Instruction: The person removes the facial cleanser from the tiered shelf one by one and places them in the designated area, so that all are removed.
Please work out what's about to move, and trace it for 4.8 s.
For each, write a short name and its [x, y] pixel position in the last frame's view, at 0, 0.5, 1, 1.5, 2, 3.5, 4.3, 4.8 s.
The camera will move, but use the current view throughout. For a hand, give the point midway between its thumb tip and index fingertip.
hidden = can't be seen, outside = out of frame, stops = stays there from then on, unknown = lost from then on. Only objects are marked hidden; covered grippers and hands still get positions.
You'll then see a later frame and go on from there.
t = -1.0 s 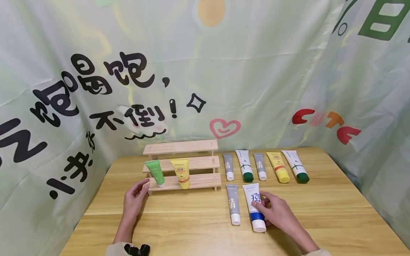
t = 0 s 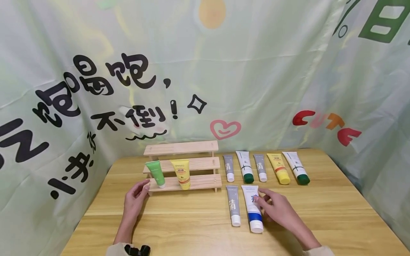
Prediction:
yellow cleanser tube: [183, 175] [183, 175] [183, 175] [183, 175] [183, 174] [210, 175] [240, 184] [255, 189]
right hand: [259, 195] [239, 182] [216, 176] [196, 172] [188, 173] [215, 172] [245, 179] [262, 183]

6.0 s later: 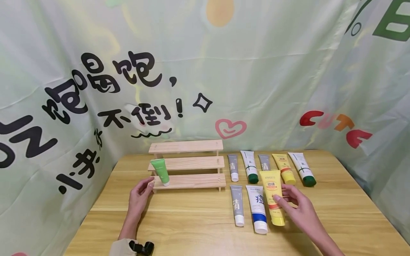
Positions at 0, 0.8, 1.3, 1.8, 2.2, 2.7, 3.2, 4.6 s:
yellow cleanser tube: [274, 197] [277, 205] [277, 209] stops
right hand: [280, 191] [283, 196] [283, 200] [281, 199] [283, 198] [284, 197] [274, 188] [222, 179]

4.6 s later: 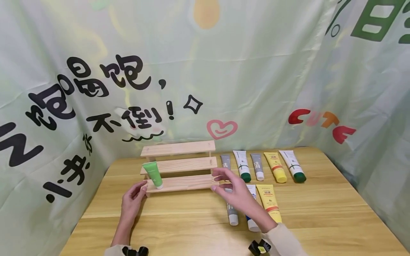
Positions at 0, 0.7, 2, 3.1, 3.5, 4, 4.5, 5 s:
light green cleanser tube: [154, 175] [154, 175] [154, 175] [154, 175] [156, 175] [164, 172] [172, 173] [181, 176]
right hand: [215, 180] [193, 180] [167, 176] [158, 178] [159, 178] [167, 176] [175, 176] [184, 179]

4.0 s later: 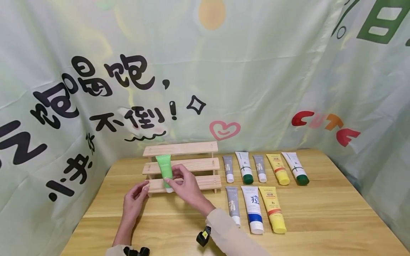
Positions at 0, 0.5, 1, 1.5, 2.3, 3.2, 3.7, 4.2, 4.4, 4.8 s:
light green cleanser tube: [167, 173] [174, 173] [183, 177] [197, 179] [220, 189] [257, 195] [279, 201] [290, 206] [292, 207] [296, 208]
right hand: [169, 176] [177, 176] [187, 180] [201, 183] [225, 191] [261, 196] [283, 199] [295, 203] [298, 204] [302, 204]

